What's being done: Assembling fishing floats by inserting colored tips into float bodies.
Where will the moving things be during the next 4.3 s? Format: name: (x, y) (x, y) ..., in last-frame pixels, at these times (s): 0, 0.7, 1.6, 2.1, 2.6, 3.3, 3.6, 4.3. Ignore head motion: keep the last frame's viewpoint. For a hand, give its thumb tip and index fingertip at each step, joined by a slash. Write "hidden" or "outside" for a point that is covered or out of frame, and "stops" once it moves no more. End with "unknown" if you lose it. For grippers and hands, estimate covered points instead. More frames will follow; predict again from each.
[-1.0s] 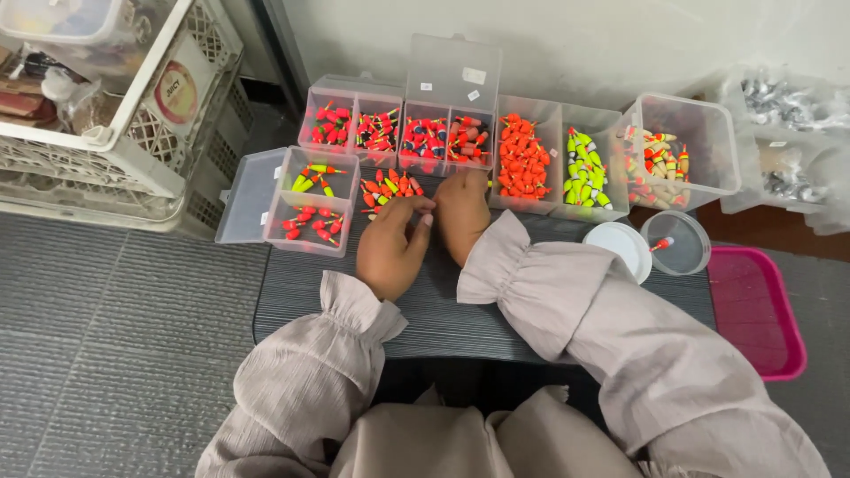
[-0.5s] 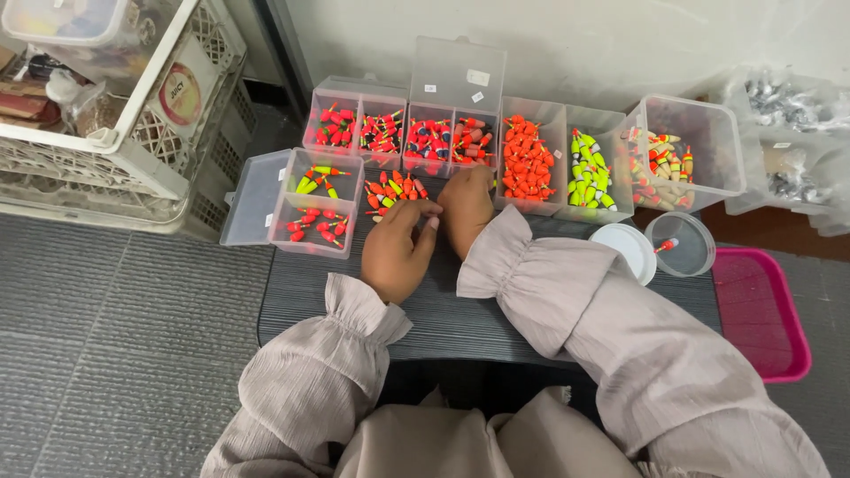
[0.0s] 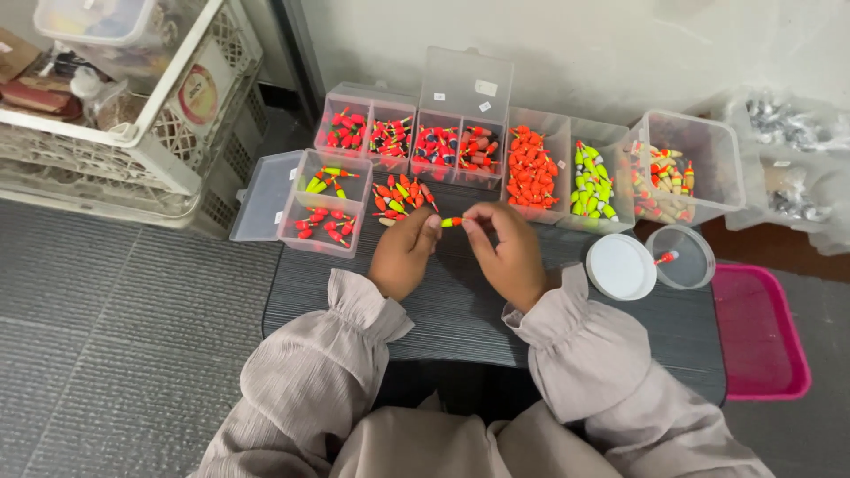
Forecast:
yellow and orange fishing float: (450, 222) (449, 224) (446, 225) (444, 225) (439, 239) (419, 222) stops
small orange fishing float: hidden hidden hidden hidden hidden hidden (446, 237) (460, 224)
left hand: (434, 214)/(442, 237) (439, 217)/(439, 224) (442, 223)/(442, 222) (442, 228)/(445, 221) (435, 234)/(434, 224) (413, 225)/(413, 228) (437, 245)/(435, 236) (454, 204)/(449, 205)
right hand: (463, 221)/(464, 213) (462, 225)/(456, 226) (462, 223)/(454, 230) (460, 226)/(454, 227) (463, 236)/(457, 235) (459, 241)/(456, 235) (457, 243)/(456, 231) (474, 223)/(467, 218)

